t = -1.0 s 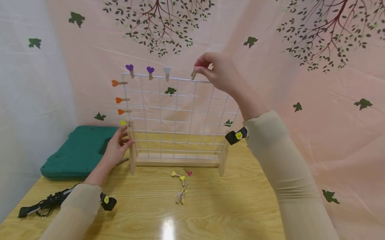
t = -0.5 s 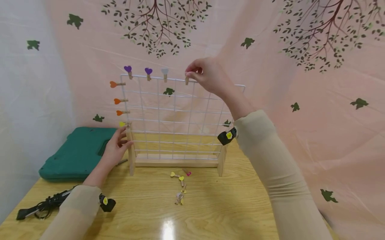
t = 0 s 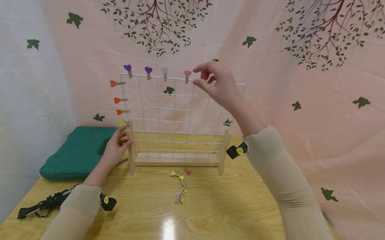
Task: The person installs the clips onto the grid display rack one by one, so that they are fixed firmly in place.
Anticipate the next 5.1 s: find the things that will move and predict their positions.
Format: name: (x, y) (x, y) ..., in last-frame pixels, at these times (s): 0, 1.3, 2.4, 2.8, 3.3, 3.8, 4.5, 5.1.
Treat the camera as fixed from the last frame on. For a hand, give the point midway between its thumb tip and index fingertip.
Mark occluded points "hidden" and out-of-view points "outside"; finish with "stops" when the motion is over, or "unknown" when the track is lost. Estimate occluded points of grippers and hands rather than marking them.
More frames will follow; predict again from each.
yellow heart clip: (184, 189) (182, 190) (194, 138) (210, 83) (209, 74) (207, 79) stops
right hand: (193, 78) (183, 191) (192, 140) (209, 78) (208, 65) (207, 71) (183, 145) (177, 198)

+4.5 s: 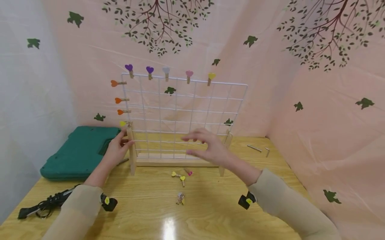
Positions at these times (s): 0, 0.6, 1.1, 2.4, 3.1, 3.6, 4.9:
white heart clip: (180, 197) (180, 197) (180, 199) (226, 92) (228, 76) (224, 80) (225, 79)
right hand: (185, 146) (179, 200) (179, 202) (229, 89) (227, 69) (223, 73) (204, 180)

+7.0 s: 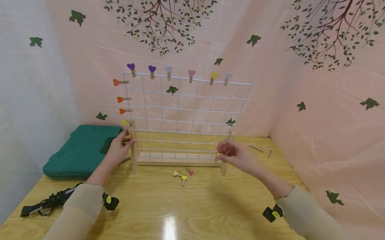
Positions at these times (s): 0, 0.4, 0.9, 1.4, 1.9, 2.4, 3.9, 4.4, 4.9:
yellow heart clip: (218, 157) (243, 104) (247, 77) (244, 80) stops
yellow heart clip: (184, 179) (184, 179) (184, 179) (184, 179) (184, 179) (184, 179) (199, 157) (237, 114) (252, 100)
right hand: (218, 155) (244, 102) (249, 69) (245, 73) (225, 99) (189, 159) (198, 156) (242, 114) (258, 98)

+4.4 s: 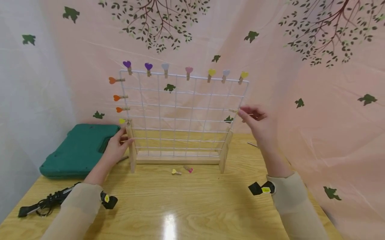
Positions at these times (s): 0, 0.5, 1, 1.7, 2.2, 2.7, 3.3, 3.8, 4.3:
yellow heart clip: (235, 111) (250, 97) (247, 95) stops
hot pink heart clip: (189, 169) (189, 169) (189, 169) (189, 169) (189, 171) (190, 168) (207, 145) (240, 120) (250, 112)
right hand: (240, 111) (256, 95) (254, 92) (205, 152) (189, 175) (191, 172) (210, 147) (245, 122) (256, 112)

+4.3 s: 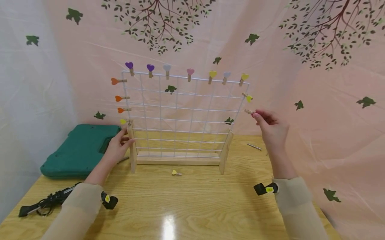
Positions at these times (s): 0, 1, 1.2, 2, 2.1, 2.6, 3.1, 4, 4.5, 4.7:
hot pink heart clip: (251, 113) (243, 110) stops
yellow heart clip: (176, 173) (176, 173) (176, 173) (176, 173) (176, 173) (175, 172) (178, 175) (212, 149) (241, 130) (248, 125)
right hand: (256, 113) (247, 109) (248, 112) (188, 160) (183, 163) (177, 174) (181, 176) (211, 148) (245, 130) (252, 125)

